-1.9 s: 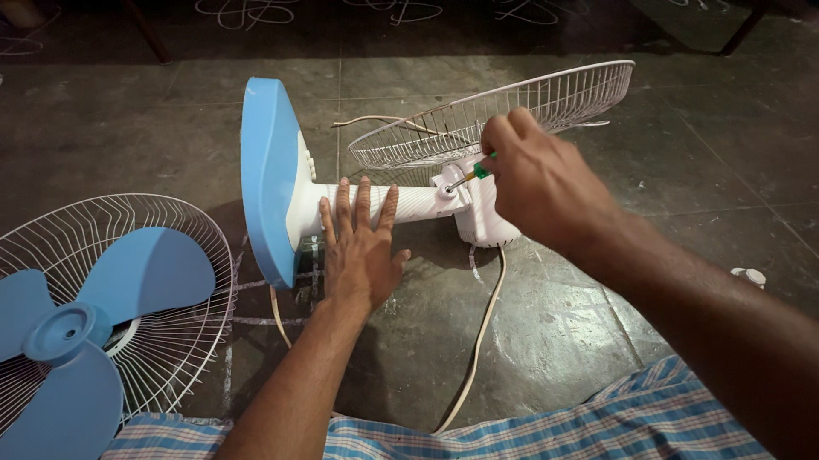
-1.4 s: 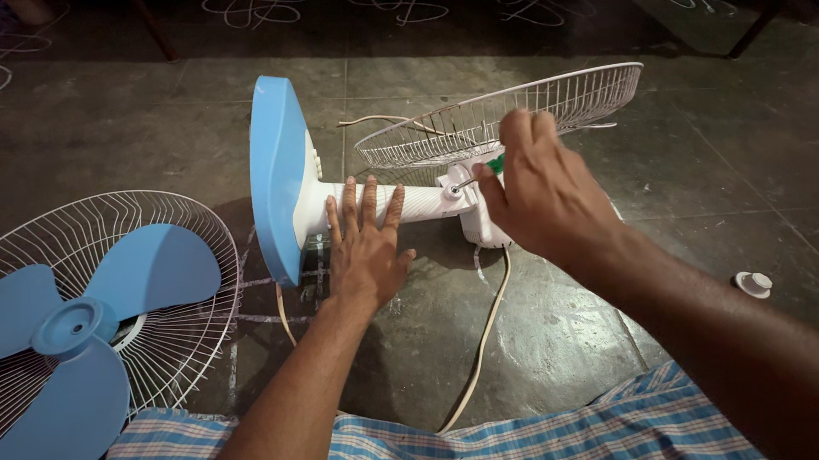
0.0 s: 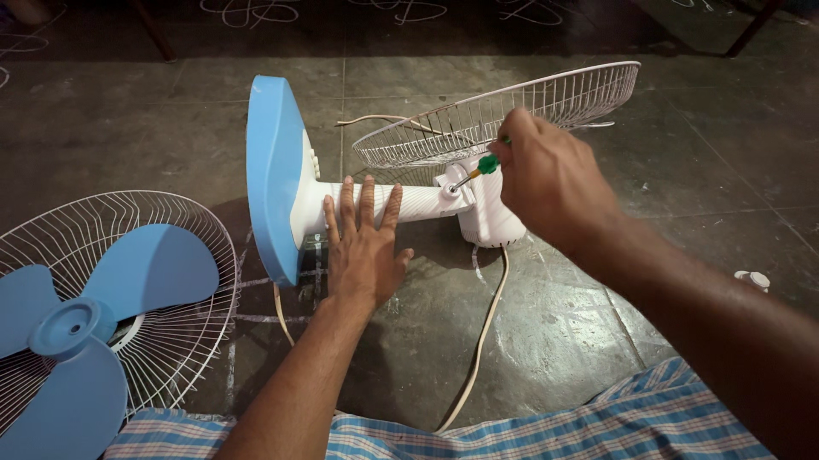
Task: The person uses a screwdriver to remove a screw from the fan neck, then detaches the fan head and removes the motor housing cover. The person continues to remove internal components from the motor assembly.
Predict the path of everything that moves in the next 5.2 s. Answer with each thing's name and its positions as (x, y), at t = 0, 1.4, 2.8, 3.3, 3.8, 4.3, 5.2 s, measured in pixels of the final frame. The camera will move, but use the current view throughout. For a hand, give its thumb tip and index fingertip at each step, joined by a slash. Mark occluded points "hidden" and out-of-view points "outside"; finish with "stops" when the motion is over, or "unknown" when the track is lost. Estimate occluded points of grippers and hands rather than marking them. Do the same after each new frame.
right hand: (501, 151)/(510, 158) (489, 163)/(497, 155) (491, 145)/(504, 155) (506, 163)/(501, 151) (492, 137)/(519, 165) (497, 167)/(501, 154) (491, 164)/(496, 164)

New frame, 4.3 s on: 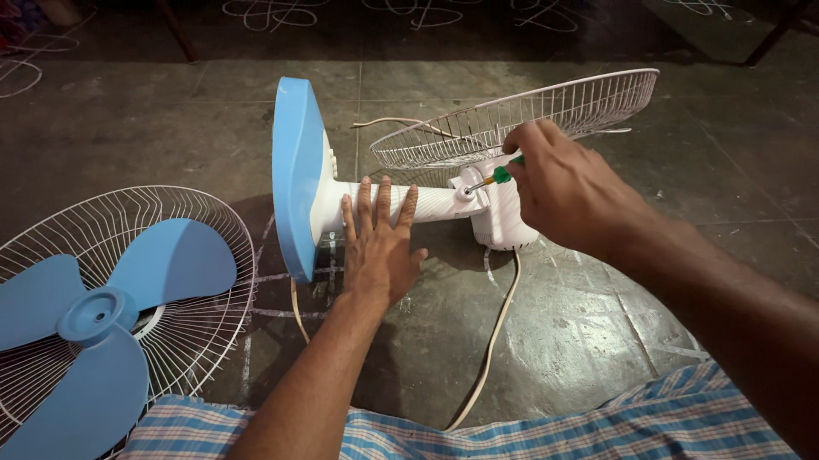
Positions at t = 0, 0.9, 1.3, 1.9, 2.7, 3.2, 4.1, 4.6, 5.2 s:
right hand: (516, 170)/(520, 157) (510, 167)/(515, 167) (515, 145)/(539, 168) (507, 166)/(519, 140) (543, 181)/(507, 165) (516, 151)/(535, 154) (497, 169)/(513, 143) (522, 160)/(528, 152) (500, 152)/(525, 146)

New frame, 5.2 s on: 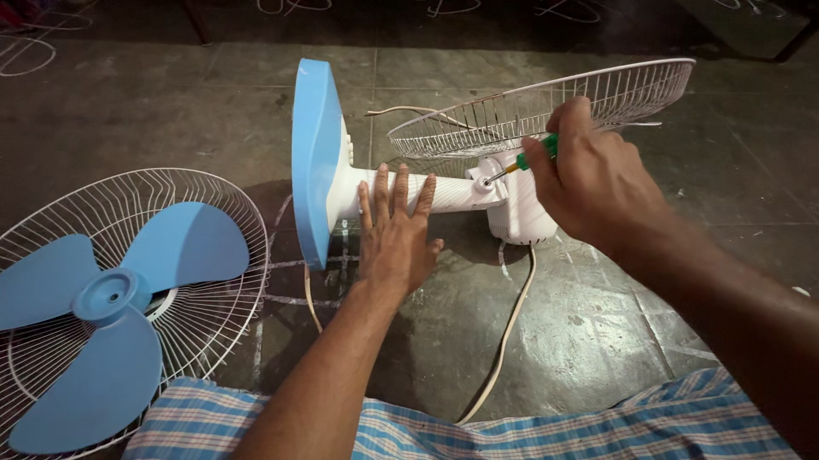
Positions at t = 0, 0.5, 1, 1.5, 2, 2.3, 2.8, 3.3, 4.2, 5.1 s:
right hand: (529, 146)/(554, 140) (545, 154)/(558, 152) (557, 126)/(573, 154) (536, 158)/(546, 146) (536, 145)/(548, 151) (544, 169)/(545, 158) (541, 140)/(563, 148) (571, 165)/(561, 151) (551, 162)/(554, 151) (544, 141)/(559, 145)

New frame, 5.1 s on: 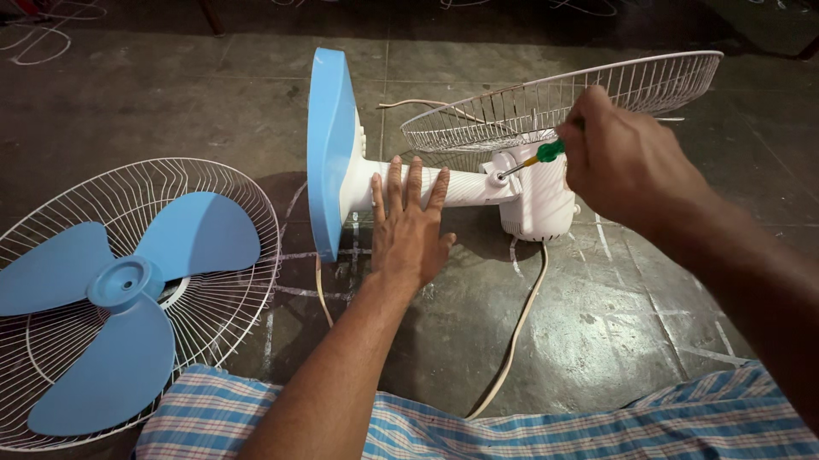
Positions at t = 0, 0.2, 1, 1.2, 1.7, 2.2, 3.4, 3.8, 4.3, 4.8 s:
right hand: (564, 132)/(579, 137) (575, 149)/(571, 142) (557, 149)/(567, 152) (562, 166)/(560, 158) (567, 138)/(581, 139) (582, 172)/(564, 149) (567, 169)/(580, 141) (566, 133)/(583, 144) (552, 160)/(562, 134) (571, 158)/(578, 151)

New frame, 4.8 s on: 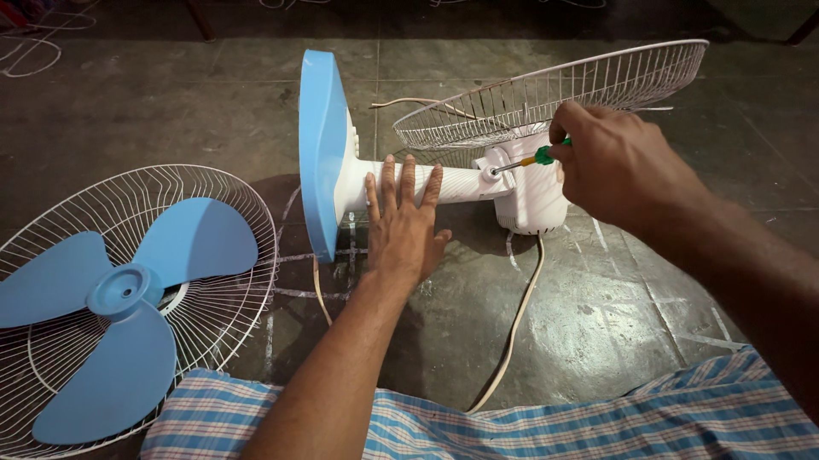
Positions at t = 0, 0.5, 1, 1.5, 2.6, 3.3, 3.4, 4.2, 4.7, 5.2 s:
right hand: (559, 154)/(566, 146) (547, 165)/(553, 142) (553, 140)/(564, 152) (549, 151)/(549, 136) (547, 156)/(549, 139) (556, 139)/(564, 141) (559, 150)/(564, 143) (538, 142)/(550, 145) (547, 163)/(542, 152) (551, 147)/(562, 144)

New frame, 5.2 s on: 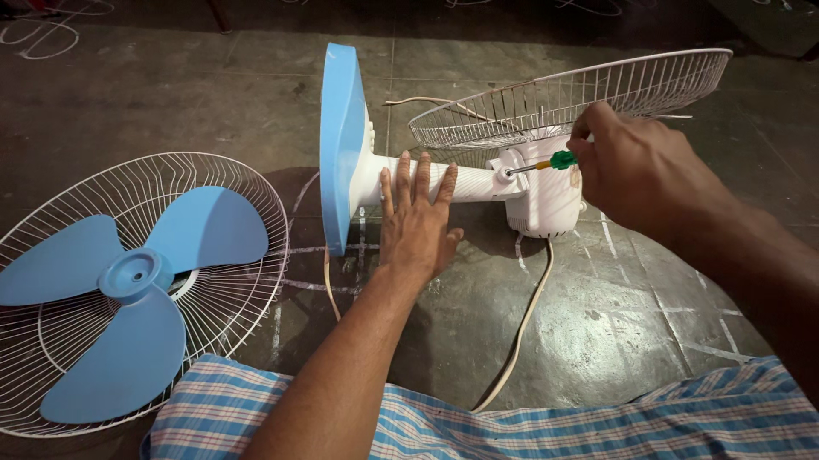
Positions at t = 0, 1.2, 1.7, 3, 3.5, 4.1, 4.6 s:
right hand: (577, 148)/(588, 146) (581, 163)/(576, 146) (578, 166)/(576, 142) (551, 152)/(578, 129) (581, 159)/(566, 134) (574, 159)/(594, 133) (569, 137)/(581, 130)

